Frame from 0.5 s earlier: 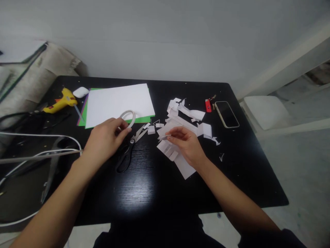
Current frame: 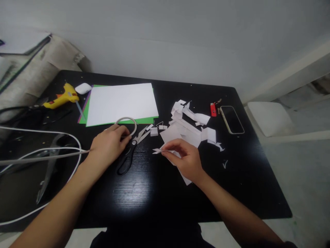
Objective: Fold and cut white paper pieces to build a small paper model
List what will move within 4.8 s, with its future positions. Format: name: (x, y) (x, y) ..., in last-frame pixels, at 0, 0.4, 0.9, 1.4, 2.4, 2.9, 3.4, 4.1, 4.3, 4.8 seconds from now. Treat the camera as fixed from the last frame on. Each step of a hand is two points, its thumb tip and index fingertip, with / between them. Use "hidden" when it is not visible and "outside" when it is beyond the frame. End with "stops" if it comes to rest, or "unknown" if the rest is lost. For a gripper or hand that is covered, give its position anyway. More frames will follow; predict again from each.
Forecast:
left hand: (129, 135)/(128, 135) (157, 151)/(157, 155) (157, 152)/(154, 158) (158, 152)/(155, 156) (155, 151)/(156, 150) (155, 152)/(158, 149) (154, 151)/(157, 149) (156, 150)/(158, 148) (156, 151)/(159, 149) (153, 149)/(156, 147)
right hand: (162, 152)/(164, 149) (165, 153)/(161, 156) (159, 153)/(161, 144) (160, 152)/(160, 143) (160, 153)/(158, 153) (160, 153)/(157, 153) (160, 153)/(158, 152) (159, 154)/(157, 154) (160, 154)/(157, 154) (162, 151)/(160, 151)

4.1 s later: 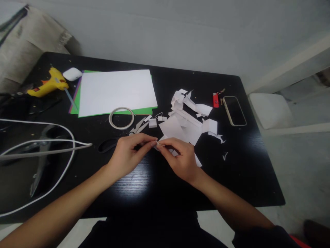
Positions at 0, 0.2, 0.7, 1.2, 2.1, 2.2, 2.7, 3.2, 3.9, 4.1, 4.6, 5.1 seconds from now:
small white paper square: (157, 145) (157, 145) (158, 144) (157, 142) (156, 141) (156, 141) (156, 142) (155, 143) (174, 130) (171, 130) (161, 137) (158, 137)
left hand: (155, 142)/(157, 140) (155, 143)/(158, 141) (152, 142)/(155, 139) (153, 144)/(156, 143) (153, 144)/(154, 144) (153, 144)/(154, 144) (152, 144)/(154, 146) (153, 145)/(152, 146) (139, 130)/(138, 134) (142, 130)/(141, 135) (156, 143)/(155, 140) (159, 146)/(158, 146)
right hand: (159, 146)/(156, 147) (159, 146)/(156, 147) (161, 143)/(159, 143) (162, 144)/(157, 144) (161, 146)/(155, 144) (161, 146)/(154, 144) (161, 147)/(152, 144) (159, 146)/(153, 146) (175, 127)/(177, 126) (174, 128)/(174, 125) (164, 139)/(172, 133) (163, 139)/(170, 137)

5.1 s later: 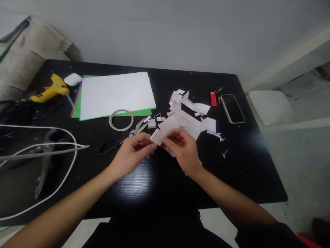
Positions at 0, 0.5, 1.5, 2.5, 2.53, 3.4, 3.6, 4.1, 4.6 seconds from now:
left hand: (158, 146)/(157, 146) (157, 145)/(157, 146) (154, 145)/(153, 148) (154, 146)/(153, 148) (154, 146)/(153, 148) (154, 146)/(152, 148) (154, 146)/(153, 148) (152, 141)/(150, 144) (151, 140)/(149, 143)
right hand: (162, 139)/(168, 137) (163, 140)/(166, 139) (161, 145)/(153, 143) (160, 144)/(157, 146) (160, 144)/(157, 146) (161, 145)/(156, 148) (162, 145)/(159, 148) (177, 128)/(178, 130) (174, 130)/(170, 129)

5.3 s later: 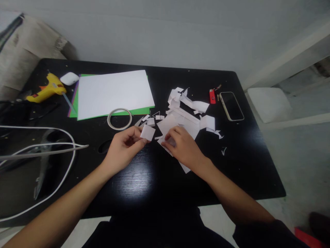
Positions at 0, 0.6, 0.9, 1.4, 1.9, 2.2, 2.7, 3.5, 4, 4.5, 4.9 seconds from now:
small white paper square: (148, 133) (146, 137) (145, 138) (145, 137) (145, 135) (144, 135) (144, 135) (146, 137) (147, 137) (152, 146) (151, 147)
pleated white paper strip: (167, 144) (165, 144) (165, 144) (166, 145) (169, 144) (169, 145) (167, 142) (167, 136) (170, 135) (168, 139) (168, 140)
left hand: (150, 139)/(145, 143) (146, 143)/(137, 148) (146, 144)/(137, 149) (145, 141)/(142, 130) (145, 141)/(146, 129) (146, 142)/(140, 131) (146, 142)/(142, 130) (148, 146)/(146, 131) (149, 146)/(146, 131) (152, 154)/(154, 139) (157, 155)/(160, 139)
right hand: (162, 142)/(165, 141) (161, 146)/(163, 142) (159, 150)/(163, 139) (162, 149)/(164, 143) (160, 140)/(160, 137) (166, 146)/(155, 135) (161, 142)/(169, 140) (164, 139)/(167, 131) (171, 134)/(165, 135) (154, 144)/(159, 138) (156, 144)/(158, 137)

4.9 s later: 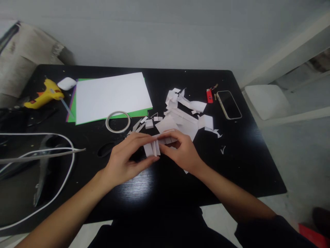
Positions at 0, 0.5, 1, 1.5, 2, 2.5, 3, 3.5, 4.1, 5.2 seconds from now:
left hand: (156, 157)/(158, 140) (153, 152)/(154, 135) (152, 152)/(156, 137) (151, 150)/(153, 136) (152, 148)/(153, 137) (152, 150)/(156, 139) (152, 149)/(156, 138) (152, 149)/(156, 139) (153, 150)/(159, 141) (151, 144)/(146, 142)

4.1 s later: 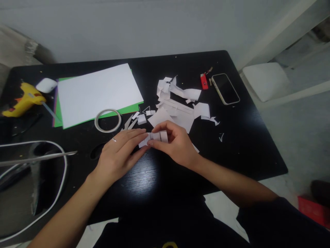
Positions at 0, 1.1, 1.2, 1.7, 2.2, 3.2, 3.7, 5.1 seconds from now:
pleated white paper strip: (159, 137) (160, 137) (160, 137) (151, 157) (152, 158) (153, 149) (152, 152) (154, 142)
left hand: (146, 146)/(150, 137) (142, 140)/(137, 140) (142, 140)/(138, 139) (140, 140)/(142, 138) (145, 144)/(146, 135) (143, 140)/(143, 141) (145, 140)/(144, 145) (144, 140)/(140, 146)
right hand: (146, 143)/(152, 132) (149, 140)/(151, 133) (148, 140)/(150, 134) (146, 145)/(152, 142) (147, 142)/(151, 141) (145, 145)/(147, 143) (143, 144)/(147, 146) (146, 147)/(150, 139)

